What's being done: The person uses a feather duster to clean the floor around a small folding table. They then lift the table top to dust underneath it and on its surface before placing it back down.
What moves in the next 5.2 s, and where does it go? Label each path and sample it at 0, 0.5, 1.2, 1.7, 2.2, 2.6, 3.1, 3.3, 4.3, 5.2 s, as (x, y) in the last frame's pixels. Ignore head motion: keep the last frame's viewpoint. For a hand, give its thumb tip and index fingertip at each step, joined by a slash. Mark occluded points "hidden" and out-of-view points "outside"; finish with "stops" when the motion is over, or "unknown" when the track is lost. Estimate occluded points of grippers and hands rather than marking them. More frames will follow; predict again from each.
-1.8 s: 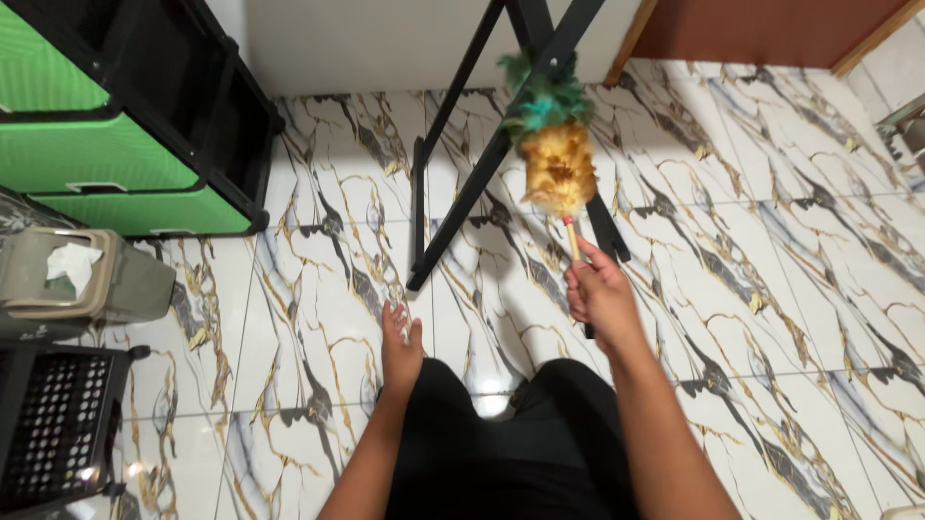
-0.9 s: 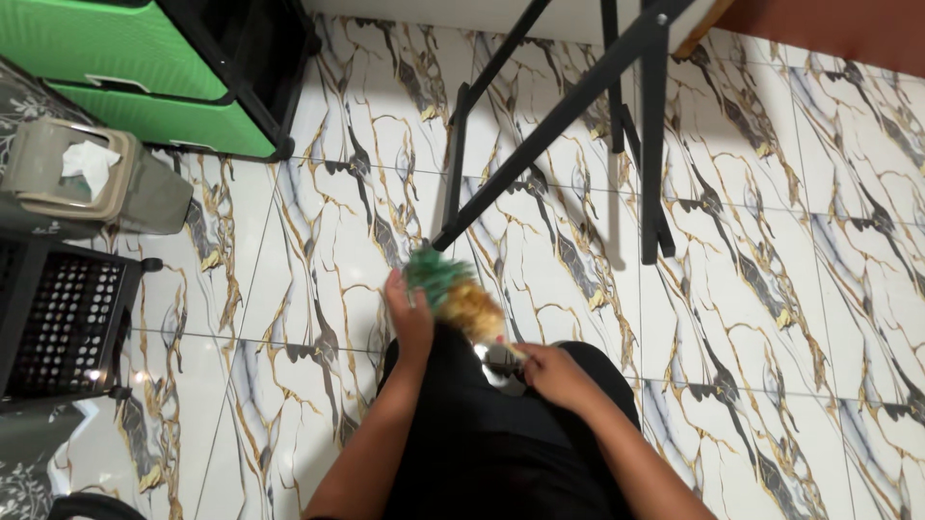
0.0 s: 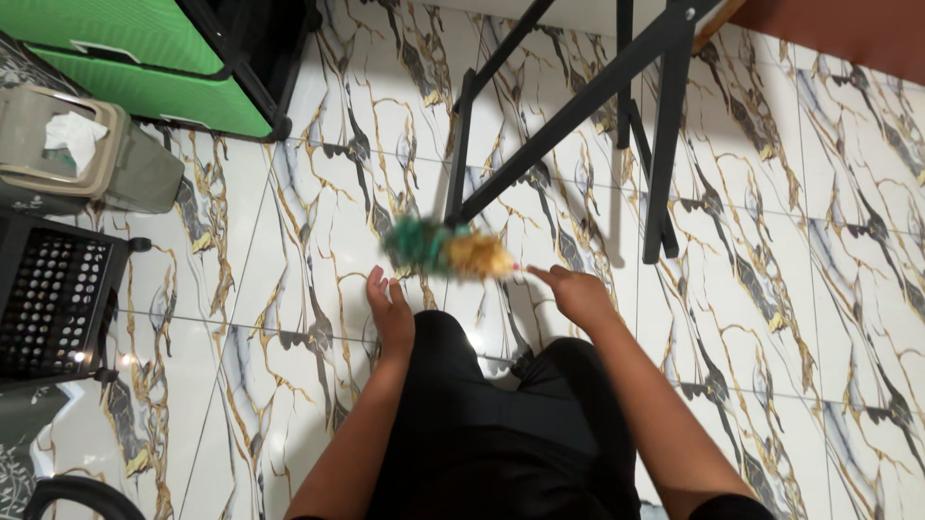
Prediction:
green and yellow feather duster: (462, 253) (474, 248) (587, 285) (647, 276) (687, 235) (695, 131) (705, 77) (705, 108) (704, 255) (679, 185)
left hand: (392, 283)/(377, 270) (394, 280)/(379, 266) (433, 284)/(425, 269) (449, 272)/(442, 256) (433, 280)/(426, 267) (471, 233)/(459, 214) (602, 98)/(590, 80) (600, 94)/(581, 83) (451, 286)/(444, 264) (593, 213)/(581, 185)
right hand: (564, 287)/(531, 268) (575, 278)/(542, 262) (632, 378)/(628, 356) (608, 357)/(615, 339) (663, 325)/(672, 306) (709, 250)/(716, 221) (732, 219)/(734, 185) (741, 226)/(741, 192) (690, 359)/(698, 337) (729, 263)/(718, 243)

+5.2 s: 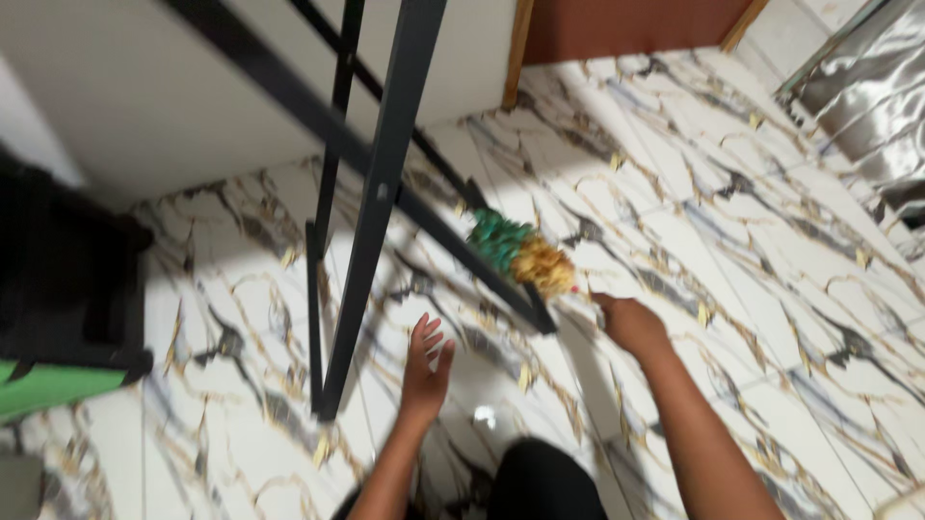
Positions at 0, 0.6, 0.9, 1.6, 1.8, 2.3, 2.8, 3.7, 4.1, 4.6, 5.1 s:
green and yellow feather duster: (530, 257) (493, 196) (516, 249) (322, 394) (285, 369) (289, 254) (294, 340) (569, 430) (505, 409) outside outside
left hand: (447, 344)/(428, 317) (458, 257)/(465, 247) (465, 261)/(467, 260) (304, 470)/(307, 443) (281, 474)/(271, 455) (264, 449)/(259, 434) (292, 452)/(292, 439) outside outside outside unknown
right hand: (609, 312)/(592, 295) (540, 238)/(530, 229) (589, 312)/(569, 290) (404, 506)/(393, 464) (342, 463)/(337, 415) (303, 302)/(312, 302) (347, 413)/(346, 379) outside outside/(632, 507) outside unknown

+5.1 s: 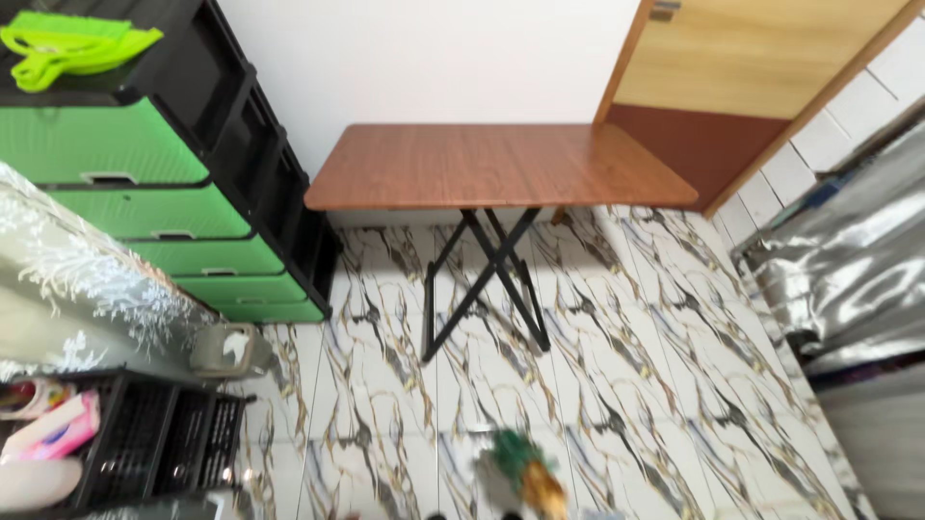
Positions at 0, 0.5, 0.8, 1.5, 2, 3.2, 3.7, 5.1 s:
green and yellow feather duster: (493, 400) (478, 400) (413, 368) (357, 248) (345, 230) (329, 296) (331, 304) (373, 306)
wooden folding table with black legs: (494, 168) (494, 168) (494, 168) (487, 165) (489, 158) (472, 216) (477, 224) (557, 225)
left hand: (365, 476)/(357, 465) (398, 411)/(403, 406) (409, 378)/(401, 346) (409, 224)/(407, 216) (408, 208)/(400, 199) (385, 312)/(399, 279) (385, 328)/(402, 288) (415, 348)/(430, 334)

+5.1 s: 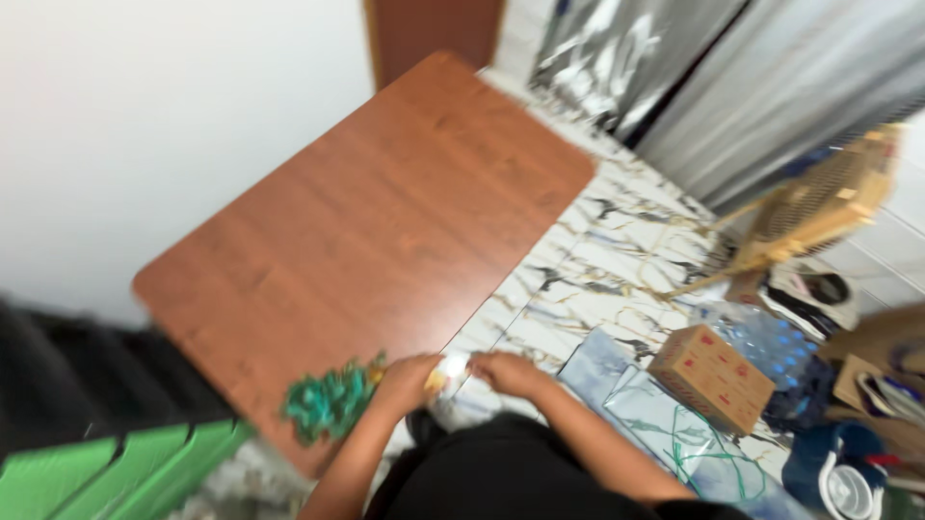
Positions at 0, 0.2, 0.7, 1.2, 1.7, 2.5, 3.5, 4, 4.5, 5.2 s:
green and yellow feather duster: (369, 387) (469, 379) (640, 423) (666, 397) (556, 263) (639, 111) (619, 46) (575, 42) outside (412, 17)
left hand: (446, 383)/(444, 360) (449, 377)/(448, 357) (633, 394)/(636, 376) (663, 345)/(670, 331) (525, 247)/(525, 233) (568, 176)/(541, 155) (606, 84)/(600, 68) (575, 91)/(544, 90) (523, 94)/(497, 112) (443, 96)/(428, 127)
right hand: (471, 374)/(470, 370) (538, 383)/(539, 379) (664, 466)/(664, 461) (642, 386)/(639, 384) (585, 254)/(578, 262) (643, 87)/(636, 95) (619, 24)/(604, 33) (565, 7)/(555, 16) outside (369, 34)/(375, 45)

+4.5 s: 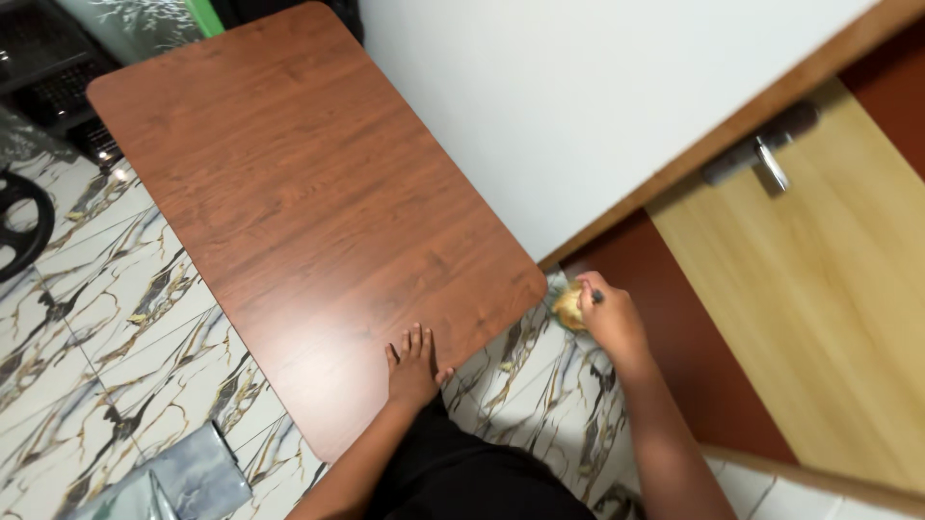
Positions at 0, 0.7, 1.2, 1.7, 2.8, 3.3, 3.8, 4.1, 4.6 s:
green and yellow feather duster: (571, 305) (532, 228) (455, 74) (503, 222) hidden (472, 362) (473, 326) (471, 292) (463, 276)
wooden folding table with black legs: (311, 217) (311, 217) (311, 217) (351, 182) (345, 246) (307, 268) (296, 281) stops
left hand: (450, 372)/(425, 327) (453, 261)/(413, 238) (447, 216)/(403, 184) (448, 216)/(408, 194) (443, 401)/(441, 360) (374, 492)/(349, 463) (465, 370)/(423, 365) (441, 364)/(414, 339) (425, 374)/(395, 341)
right hand: (580, 285)/(579, 278) (500, 165)/(495, 176) (448, 15)/(440, 22) (525, 206)/(515, 211) (492, 293)/(481, 304) (451, 364)/(441, 372) (492, 322)/(494, 327) (526, 313)/(510, 324) (510, 278)/(500, 282)

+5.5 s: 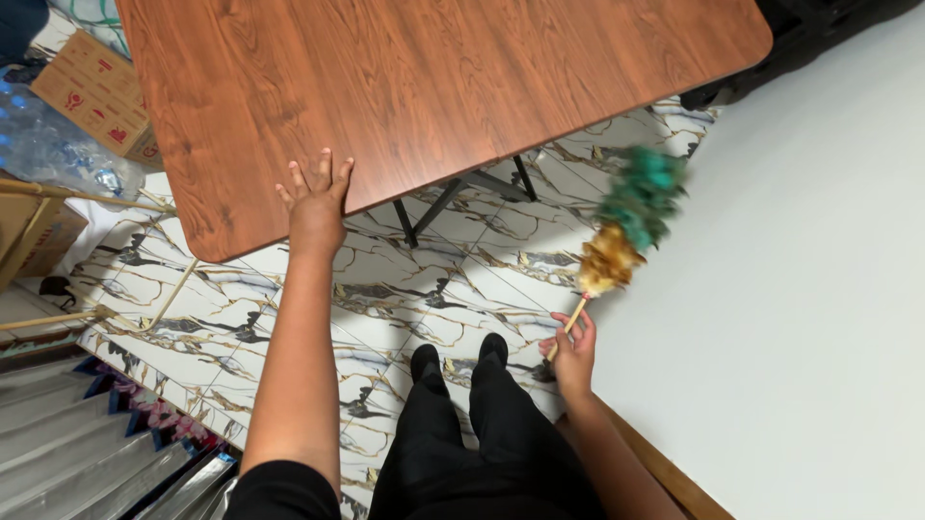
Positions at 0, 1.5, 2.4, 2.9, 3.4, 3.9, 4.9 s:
green and yellow feather duster: (622, 238) (515, 148) (419, 115) stops
wooden folding table with black legs: (419, 72) (419, 72) (405, 40) (423, 57) (439, 43) (430, 37) (447, 88)
left hand: (327, 213)/(350, 162) (372, 260)/(353, 209) (183, 166)/(165, 182) (190, 173)/(209, 202) (172, 134)/(198, 177) (142, 13)/(159, 66) outside
right hand: (559, 329)/(575, 310) (523, 259)/(526, 238) (465, 11)/(472, 0) outside outside outside outside/(623, 5)

